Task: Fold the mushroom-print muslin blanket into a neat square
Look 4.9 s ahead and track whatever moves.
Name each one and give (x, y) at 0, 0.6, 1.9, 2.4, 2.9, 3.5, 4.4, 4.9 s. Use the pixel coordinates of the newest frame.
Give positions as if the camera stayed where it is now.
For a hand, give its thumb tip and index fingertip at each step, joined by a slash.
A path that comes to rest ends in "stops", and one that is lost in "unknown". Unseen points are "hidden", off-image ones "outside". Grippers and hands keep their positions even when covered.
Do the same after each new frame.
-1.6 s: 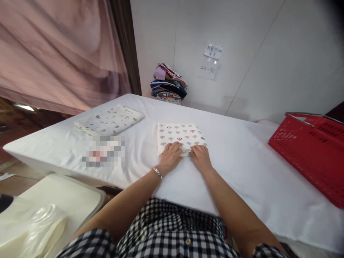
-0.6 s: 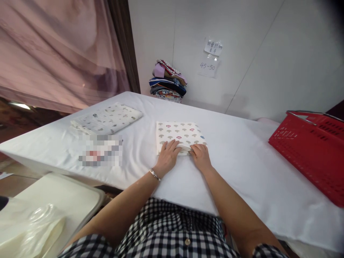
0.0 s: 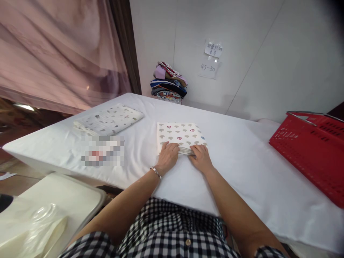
left hand: (176, 152)/(180, 151) (176, 151)/(178, 146) (169, 153)/(175, 149) (186, 155)/(186, 144) (183, 155)/(187, 148) (185, 154)/(181, 155) (168, 137)/(166, 131) (161, 133)/(156, 127)
right hand: (190, 155)/(189, 148) (191, 152)/(190, 146) (197, 151)/(193, 149) (196, 152)/(193, 149) (187, 139)/(187, 133) (189, 140)/(190, 135) (194, 132)/(197, 129) (192, 132)/(198, 132)

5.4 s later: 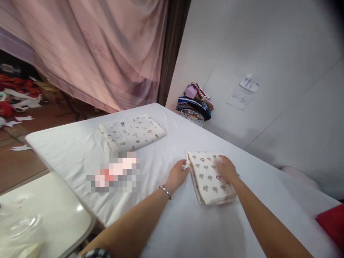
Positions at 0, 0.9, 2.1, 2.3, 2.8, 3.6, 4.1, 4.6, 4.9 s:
left hand: (187, 168)/(187, 162) (188, 158)/(190, 157) (190, 157)/(191, 157) (190, 157)/(191, 157) (188, 156)/(189, 157) (193, 154)/(195, 151) (195, 157)/(198, 157) (193, 157)/(194, 152) (193, 156)/(189, 148)
right hand: (217, 161)/(219, 156) (225, 163)/(228, 160) (218, 155)/(220, 153) (210, 153)/(211, 148) (196, 158)/(196, 151) (190, 168)/(191, 156) (210, 183)/(210, 169) (230, 172)/(232, 168) (230, 174)/(232, 175)

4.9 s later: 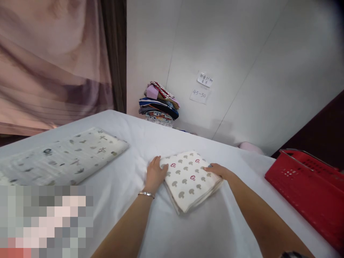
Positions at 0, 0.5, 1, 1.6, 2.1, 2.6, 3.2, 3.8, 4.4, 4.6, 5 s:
mushroom-print muslin blanket: (191, 179) (202, 189) (204, 196) (198, 206) (198, 203) (197, 207) (187, 200) (184, 204) stops
left hand: (166, 164)/(161, 157) (171, 167)/(165, 159) (183, 190)/(173, 190) (173, 193)/(166, 193) (169, 205)/(165, 187) (168, 196)/(159, 185) (163, 172)/(159, 160) (176, 218)/(174, 198) (164, 244)/(160, 241) (165, 253)/(161, 254) (159, 208)/(155, 214)
right hand: (205, 169)/(207, 169) (223, 192)/(218, 197) (229, 201)/(220, 201) (226, 224)/(225, 222) (208, 248)/(202, 219) (226, 223)/(222, 205) (212, 201)/(209, 190) (195, 235)/(189, 212) (185, 249)/(177, 223) outside/(165, 240) outside/(165, 242)

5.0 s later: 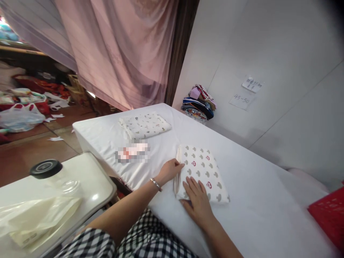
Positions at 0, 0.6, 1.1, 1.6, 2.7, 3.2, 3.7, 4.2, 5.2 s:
mushroom-print muslin blanket: (199, 172) (200, 173) (200, 172) (199, 173) (206, 182) (203, 176) (199, 175) (200, 176) (201, 177)
left hand: (183, 165)/(179, 168) (184, 160)/(184, 155) (188, 158)/(186, 151) (186, 158)/(183, 151) (192, 173)/(185, 164) (192, 160)/(184, 147) (178, 162)/(175, 159) (171, 177)/(172, 169) (181, 176)/(174, 176)
right hand: (184, 200)/(182, 183) (182, 203)/(179, 186) (183, 207)/(180, 188) (222, 176)/(224, 174) (225, 187)/(229, 184) (222, 184)/(227, 179) (215, 185)/(220, 176) (182, 185)/(181, 178) (187, 192)/(184, 180)

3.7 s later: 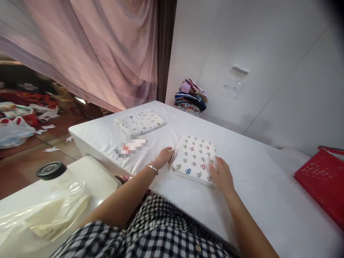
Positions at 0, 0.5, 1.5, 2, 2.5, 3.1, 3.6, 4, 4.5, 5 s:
left hand: (175, 150)/(173, 149) (170, 163)/(171, 157) (179, 161)/(173, 163) (179, 157)/(175, 161) (182, 152)/(176, 157) (181, 146)/(177, 150) (182, 142)/(177, 145) (184, 138)/(178, 142) (188, 139)/(182, 136) (190, 153)/(186, 145)
right hand: (210, 165)/(214, 157) (181, 169)/(180, 163) (185, 173)/(182, 164) (207, 169)/(207, 164) (210, 167)/(210, 162) stops

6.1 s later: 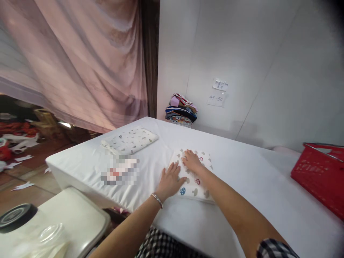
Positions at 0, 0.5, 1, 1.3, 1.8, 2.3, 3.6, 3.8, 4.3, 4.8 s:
left hand: (185, 178)/(181, 167) (184, 177)/(181, 167) (185, 177)/(182, 167) (185, 177)/(182, 168) (186, 178)/(183, 168) (186, 177)/(183, 167) (180, 172)/(181, 167) (180, 173)/(181, 167) (185, 165)/(183, 160) (183, 166)/(182, 161)
right hand: (182, 158)/(183, 154) (179, 155)/(181, 151) (189, 156)/(192, 151) (195, 163)/(199, 156) (196, 172)/(197, 165) (208, 198)/(208, 182) (219, 200)/(212, 183) (212, 197)/(208, 179) (198, 199)/(197, 181) (199, 164)/(202, 156)

